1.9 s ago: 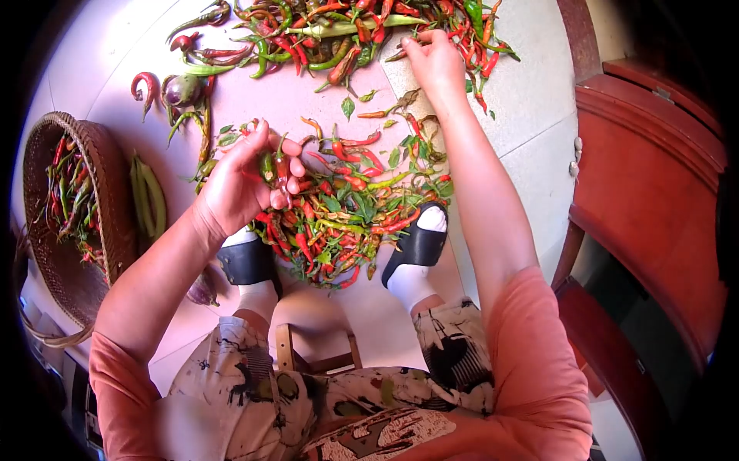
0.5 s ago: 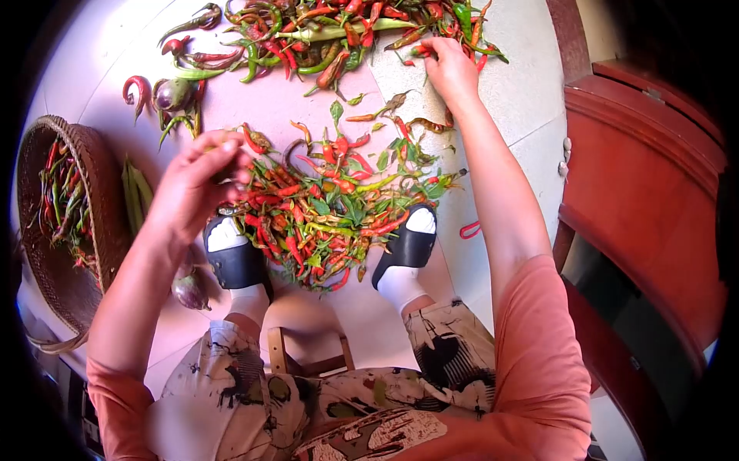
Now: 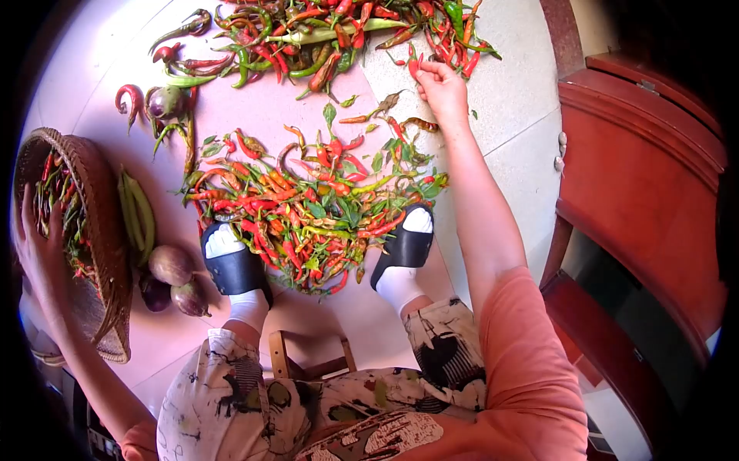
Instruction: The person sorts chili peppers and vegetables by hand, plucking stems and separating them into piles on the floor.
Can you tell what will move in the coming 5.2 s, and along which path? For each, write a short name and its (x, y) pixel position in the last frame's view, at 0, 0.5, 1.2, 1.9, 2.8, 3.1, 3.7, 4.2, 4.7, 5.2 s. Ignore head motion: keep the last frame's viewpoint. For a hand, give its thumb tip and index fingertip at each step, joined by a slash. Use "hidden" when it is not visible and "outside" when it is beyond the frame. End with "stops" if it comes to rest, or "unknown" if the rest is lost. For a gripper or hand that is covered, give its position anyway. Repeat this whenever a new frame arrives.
curved red chili with green stem: (415, 69) (339, 102) (272, 158) (256, 160) (272, 169) (282, 162) (156, 224) (75, 286) hidden hidden
small thin green chili: hidden hidden hidden hidden hidden hidden (395, 91) (106, 412) hidden hidden
left hand: (47, 211)/(36, 192) (291, 132)/(300, 127) (272, 137)/(277, 151) (242, 135)/(279, 142) (261, 151)/(282, 149) (260, 149)/(279, 141) (256, 168)/(260, 154) (65, 285)/(83, 274) (98, 417)/(94, 383) (58, 326)/(49, 319)
right hand: (416, 72)/(418, 69) (354, 102)/(343, 100) (415, 60)/(423, 60) (411, 58)/(417, 54) (395, 69)/(396, 60) (398, 70)/(401, 60) (393, 73)/(382, 61) (136, 445)/(91, 394) (441, 440)/(438, 420) (490, 385)/(497, 341)

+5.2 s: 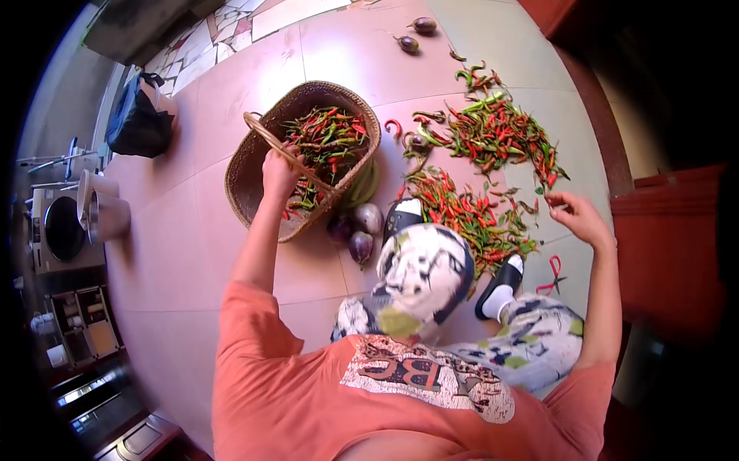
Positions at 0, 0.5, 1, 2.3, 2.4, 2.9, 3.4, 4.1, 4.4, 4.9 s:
long pale green okra: (494, 148) (494, 148) (494, 148) (494, 148) (494, 148) hidden hidden (497, 154) (494, 163) (492, 163)
small wooden stool: (414, 339) (414, 339) (414, 339) (414, 339) (414, 339) (414, 339) (419, 333) (436, 322) stops
left hand: (299, 157)/(295, 149) (351, 127)/(344, 113) (283, 213)/(284, 197) (472, 167)/(492, 156) (472, 169)/(491, 156) (349, 274)/(347, 273) (370, 271)/(366, 272) (379, 260)/(374, 265) (388, 217)/(386, 223) (474, 177)/(472, 181)
right hand: (552, 215)/(550, 199) (543, 240)/(539, 231) (537, 230)/(533, 220) (501, 162)/(506, 145) (507, 171)/(511, 155) (517, 191)/(515, 174) (502, 167)/(498, 162) (506, 162)/(505, 158) (500, 167)/(498, 159) (498, 170)/(498, 162)

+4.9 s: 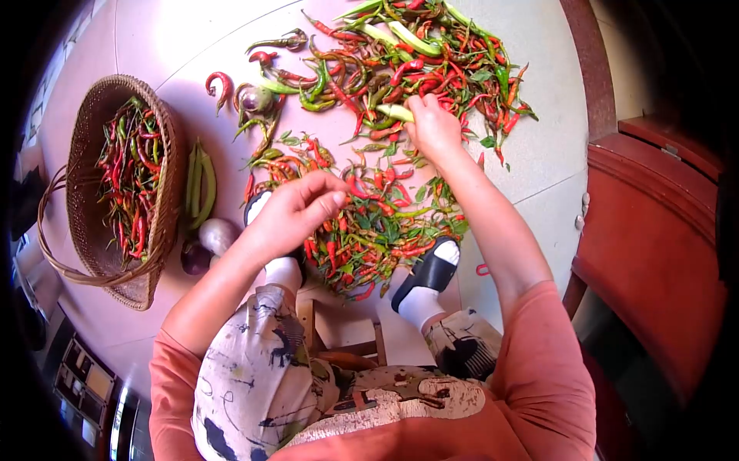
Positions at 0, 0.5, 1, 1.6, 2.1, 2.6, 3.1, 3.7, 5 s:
long pale green okra: (400, 113) (476, 120) (206, 177) (210, 175) stops
slender red chili with green stem: hidden hidden hidden (453, 139) (396, 151) (372, 182) (363, 201) (367, 196) (362, 183)
left hand: (340, 198)/(344, 195) (358, 184)/(351, 156) (197, 208)/(194, 189) (335, 199)/(348, 183) (402, 144)/(406, 146) (382, 181)/(381, 186) (379, 198)/(374, 204) (387, 188)/(386, 196) (381, 175)/(383, 180)
right hand: (412, 123)/(413, 109) (472, 121)/(483, 104) (451, 144)/(451, 141) (454, 144)/(452, 135) (397, 165)/(401, 151) (454, 152)/(452, 146) (465, 174)/(467, 163) (437, 184)/(430, 180) (452, 127)/(463, 123)

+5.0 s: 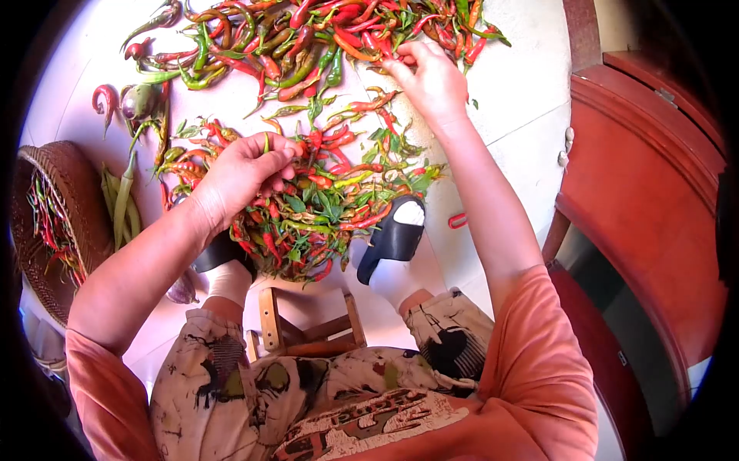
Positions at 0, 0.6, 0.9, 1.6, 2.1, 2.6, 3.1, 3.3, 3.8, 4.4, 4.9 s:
slender red chili with green stem: (268, 167) (280, 139) (274, 142) (275, 153) (298, 156) (306, 174) (289, 180) (276, 181) (220, 173) (223, 191) (242, 181)
wrinkled orange-red chili: (398, 60) (360, 72) (359, 91) (314, 121) (319, 142) (341, 155) hidden hidden hidden hidden hidden
slim orange chili: (356, 51) (356, 51) (356, 51) (356, 51) (356, 51) (356, 51) (339, 41) (352, 43) (292, 150) (283, 146) (312, 176)
short red chili: hidden hidden hidden hidden (351, 41) (351, 41) (347, 40) (363, 35) (266, 129) (302, 117) (286, 143)
left hand: (290, 151)/(297, 155) (304, 123)/(318, 123) (297, 125)/(310, 126) (297, 115)/(312, 119) (326, 152)/(323, 147) (331, 181)/(327, 172) (312, 172)/(313, 181) (296, 168)/(300, 171) (238, 121)/(253, 113) (244, 141)/(240, 157) (233, 116)/(270, 135)
right hand: (389, 62)/(404, 54) (369, 92)/(359, 96) (368, 113)/(373, 107) (334, 136)/(335, 137) (365, 51)/(371, 44) (364, 55)/(373, 39) (336, 51)/(352, 32) (346, 50)/(352, 41) (269, 136)/(262, 121) (307, 109)/(291, 106) (287, 146)/(283, 141)

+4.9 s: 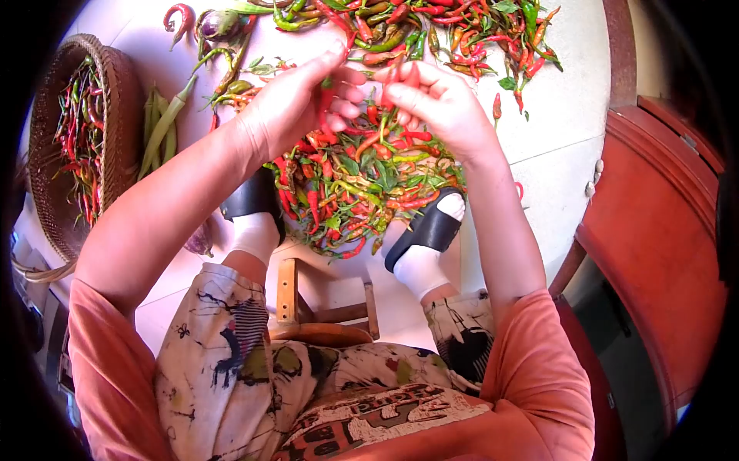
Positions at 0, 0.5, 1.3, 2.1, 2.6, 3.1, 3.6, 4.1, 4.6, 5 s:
slender red chili with green stem: (324, 115) (324, 110) (315, 119) (336, 118) (328, 123) (329, 126) (322, 144) (306, 129) hidden hidden
stubby red chili: hidden (402, 50) (402, 50) (365, 86) (353, 103) (359, 100) (350, 124) hidden hidden hidden
dark green chili: (423, 46) (423, 46) (423, 46) (423, 46) (424, 45) (352, 124) (337, 135) (323, 120) hidden hidden
small olive-green chili: hidden hidden hidden (437, 38) (437, 38) (437, 38) (428, 50) (436, 39) stops
long curved green chili: hidden (389, 42) (389, 42) (389, 42) (389, 42) (389, 42) (389, 42) (389, 42) (378, 57) (424, 60)
left hand: (340, 48)/(363, 81) (351, 72)/(348, 93) (341, 88)/(342, 100) (368, 83)/(371, 93) (352, 93)/(361, 100) (362, 86)/(368, 90) (356, 101)/(362, 117) (341, 83)/(344, 96) unknown
right hand: (391, 87)/(381, 86) (479, 86)/(480, 81) (404, 79)/(412, 74) (377, 102)/(375, 94) (424, 60)/(432, 52) (379, 92)/(375, 98) (438, 55)/(433, 52) (390, 90)/(389, 87) (396, 56)/(393, 46) (419, 88)/(432, 73)

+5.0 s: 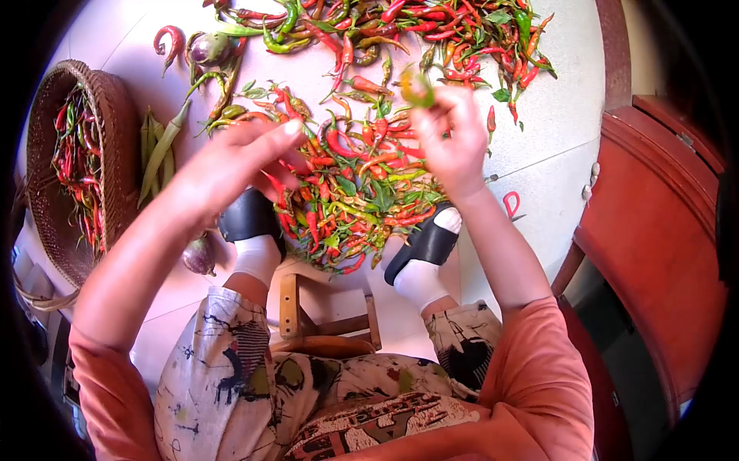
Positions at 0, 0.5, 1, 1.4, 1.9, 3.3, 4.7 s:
long curved green chili: (416, 89) (298, 165) (292, 169) (278, 165) (263, 170) (279, 152) (53, 136)
left hand: (294, 128)/(301, 142) (306, 136)/(310, 146) (303, 147)/(308, 150) (316, 142)/(307, 147) (294, 135)/(290, 152) (313, 126)/(323, 119) (73, 132)/(81, 113)
right hand: (412, 113)/(424, 98) (440, 62)/(450, 57) (414, 86)/(421, 74) (394, 44)/(394, 33) (394, 57)/(402, 45) (340, 107)/(333, 99) (374, 83)/(376, 66)

